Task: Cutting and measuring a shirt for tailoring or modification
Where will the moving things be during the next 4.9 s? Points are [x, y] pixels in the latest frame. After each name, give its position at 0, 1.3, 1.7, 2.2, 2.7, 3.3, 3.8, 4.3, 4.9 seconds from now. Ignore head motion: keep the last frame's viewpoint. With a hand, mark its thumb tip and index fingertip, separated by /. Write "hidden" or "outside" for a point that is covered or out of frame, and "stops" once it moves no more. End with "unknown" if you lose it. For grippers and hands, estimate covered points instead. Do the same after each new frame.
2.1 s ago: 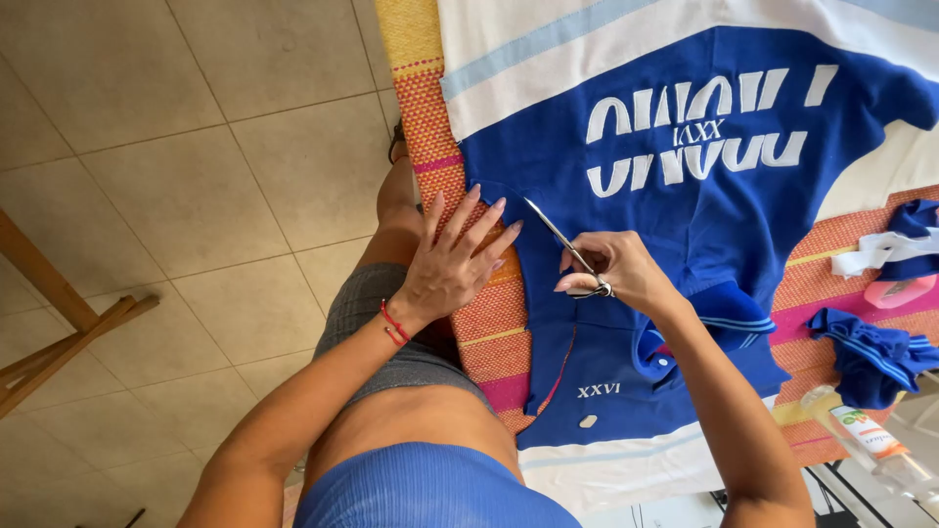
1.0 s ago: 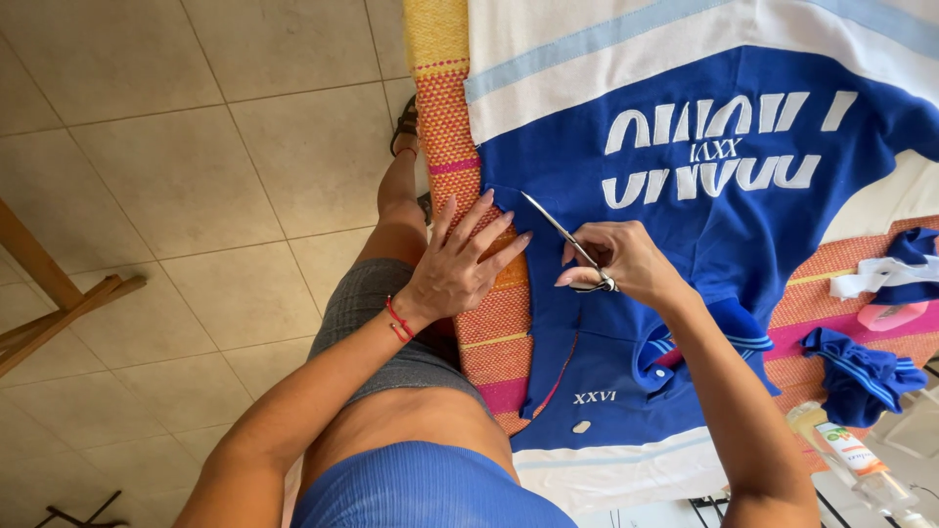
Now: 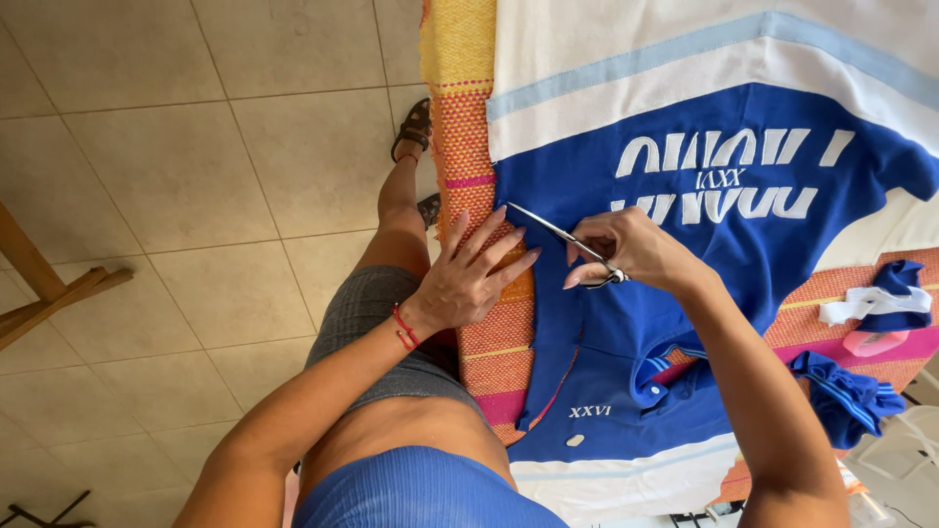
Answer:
metal tailor's scissors: [572, 239] [552, 222] [707, 328] [533, 461] [561, 467] [609, 467] stops
blue fabric scrap: [552, 337] [552, 337] [552, 337] [575, 375] [563, 425] [523, 379] [521, 373] [520, 366] [527, 368]
blue and white fabric strip: [883, 302] [883, 302] [883, 302] [883, 302] [883, 302] [883, 302] [870, 245] [855, 319] [758, 456]
left hand: [503, 274]/[543, 252] [499, 271]/[541, 251] [496, 251]/[524, 234] [514, 272]/[513, 276] [514, 352]/[520, 346] [490, 332]/[498, 326] unknown
right hand: [565, 289]/[572, 262] [547, 264]/[556, 235] [647, 306]/[671, 299] [513, 419]/[525, 425] [527, 415]/[548, 425] [669, 358]/[713, 368] [838, 220]/[875, 229] [839, 322]/[863, 318] outside

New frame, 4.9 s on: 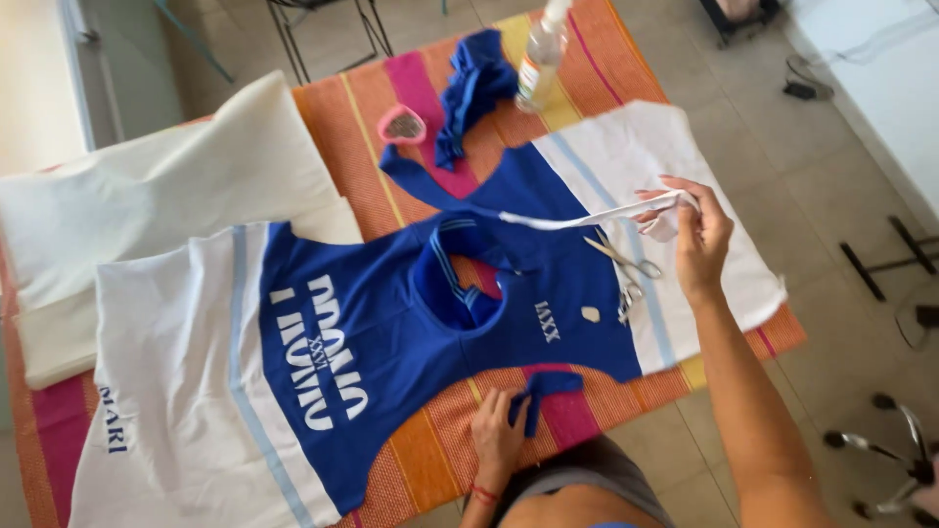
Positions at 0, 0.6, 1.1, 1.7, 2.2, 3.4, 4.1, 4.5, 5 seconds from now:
blue fabric scrap: [538, 390] [539, 394] [590, 396] outside outside outside hidden hidden hidden
blue and white fabric strip: [506, 217] [550, 260] [555, 237] stops
left hand: [528, 398]/[523, 393] [522, 403]/[516, 400] [584, 374]/[587, 382] [936, 324]/[924, 326] outside outside outside [853, 414]/[827, 401] [595, 501]/[572, 491]
right hand: [678, 199]/[662, 182] [666, 349]/[668, 326] [598, 391]/[565, 375] outside/[913, 302] outside outside [864, 243]/[858, 246] [758, 201]/[750, 189] [573, 226]/[560, 213]

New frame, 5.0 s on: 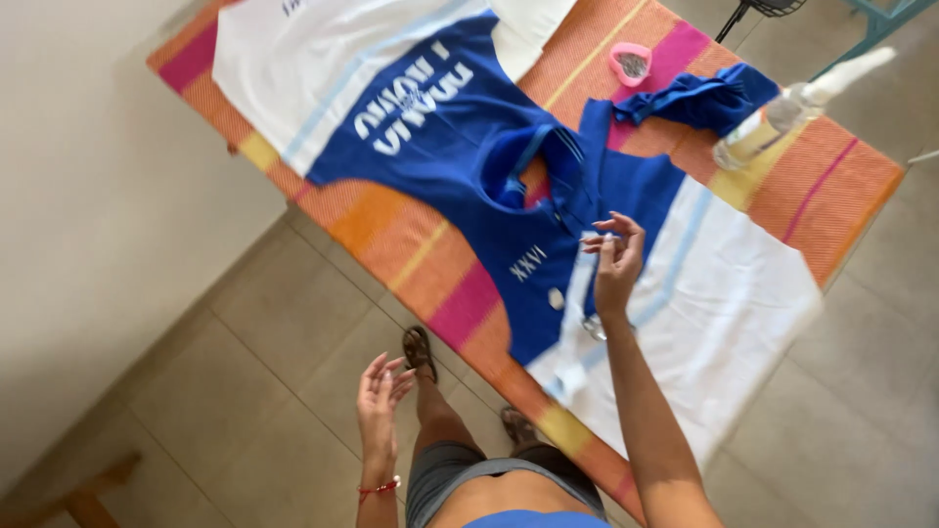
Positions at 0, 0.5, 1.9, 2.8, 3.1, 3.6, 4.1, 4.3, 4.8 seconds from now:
metal tailor's scissors: [594, 326] [594, 326] [594, 326] [594, 326] [594, 326] [594, 326] [625, 320] [678, 384] [702, 513]
blue and white polo shirt: [491, 169] [491, 169] [474, 150] [470, 177] [502, 180] [515, 164] [542, 149] [542, 149] [574, 232]
left hand: [387, 368]/[387, 351] [341, 182]/[344, 181] unknown
right hand: [613, 233]/[618, 213] [565, 121]/[571, 108] [487, 75]/[493, 63] [703, 475]/[713, 488] [719, 493]/[732, 509] [670, 392]/[699, 390] [619, 329]/[638, 318] [677, 390]/[695, 381] [703, 484]/[712, 496]

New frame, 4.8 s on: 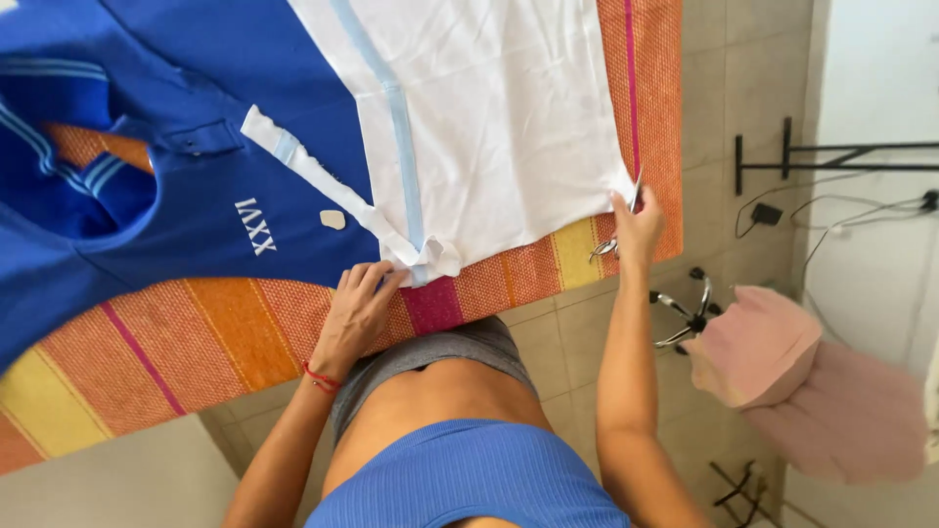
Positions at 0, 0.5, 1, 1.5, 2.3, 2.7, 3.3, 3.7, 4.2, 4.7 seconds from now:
metal tailor's scissors: [624, 224] [639, 213] [650, 214] [636, 78] stops
blue and white polo shirt: [249, 161] [278, 159] [445, 141] [231, 177] stops
blue and white fabric strip: [264, 129] [264, 129] [264, 129] [264, 129] [289, 147] [375, 165] [390, 250] [393, 239] [389, 256] [383, 265]
left hand: [382, 293]/[403, 279] [477, 282]/[492, 273] [540, 224]/[566, 201] [616, 167]/[615, 130] [415, 237]/[410, 221] [333, 152]/[327, 128] [155, 274]/[132, 252] [165, 287]/[156, 281] [118, 303]/[89, 285] [141, 296]/[117, 287]
right hand: [609, 195]/[622, 195] [626, 188]/[630, 187] [633, 201]/[631, 194] [635, 74]/[647, 35] [475, 285]/[473, 287] [603, 258]/[591, 260] [617, 231]/[606, 232] [453, 260]/[438, 243] [368, 278]/[364, 270] [339, 276]/[348, 263]

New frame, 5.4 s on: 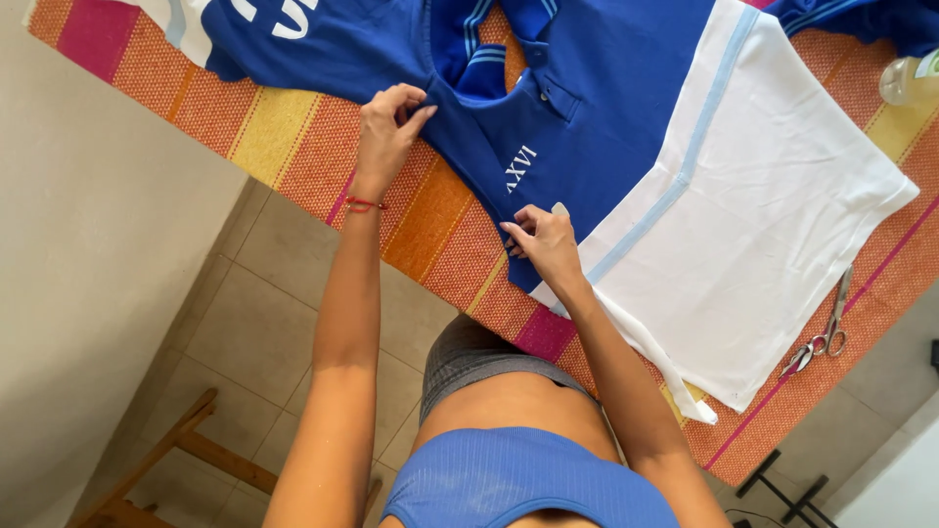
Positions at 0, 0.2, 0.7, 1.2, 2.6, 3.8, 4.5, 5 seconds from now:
blue and white fabric strip: [537, 286] [538, 284] [535, 292] [549, 301] [552, 299] [539, 289] [538, 287] [551, 291]
left hand: [435, 108]/[429, 105] [433, 117]/[422, 116] [421, 119]/[413, 122] [404, 151]/[393, 150] [495, 233]/[478, 191] [530, 270]/[497, 213] [592, 347]/[613, 323] [657, 378]/[688, 374]
right hand: [502, 225]/[509, 229] [507, 221]/[508, 229] [496, 241]/[497, 245] [482, 261]/[486, 270] [524, 279]/[526, 278] [630, 339]/[630, 335] [700, 375]/[699, 365] [753, 411]/[749, 401]

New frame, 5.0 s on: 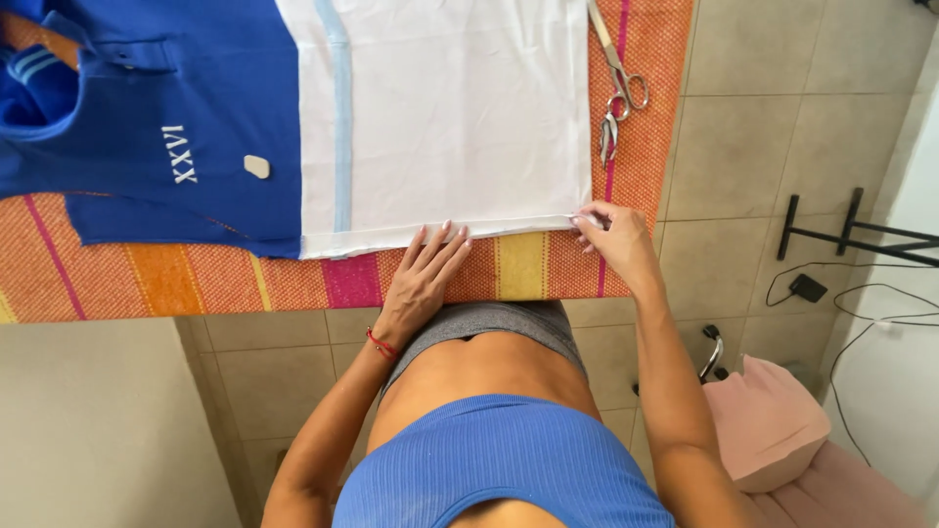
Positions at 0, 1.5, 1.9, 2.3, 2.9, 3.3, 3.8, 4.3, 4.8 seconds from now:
white tailor's chalk: [257, 166] [257, 166] [257, 166] [257, 166] [259, 191] [279, 230] [299, 238] stops
left hand: [450, 262]/[472, 240] [434, 238]/[447, 234] [428, 266]/[445, 249] [343, 268]/[340, 245] [289, 292]/[278, 267] [268, 306]/[270, 279] [266, 314]/[277, 283] [237, 288]/[221, 263] [235, 280]/[227, 254]
right hand: [579, 226]/[575, 217] [578, 221]/[587, 213] [552, 221]/[571, 199] [313, 191]/[302, 174] [235, 210]/[235, 200] [255, 244]/[251, 237] [273, 255]/[265, 247] stops

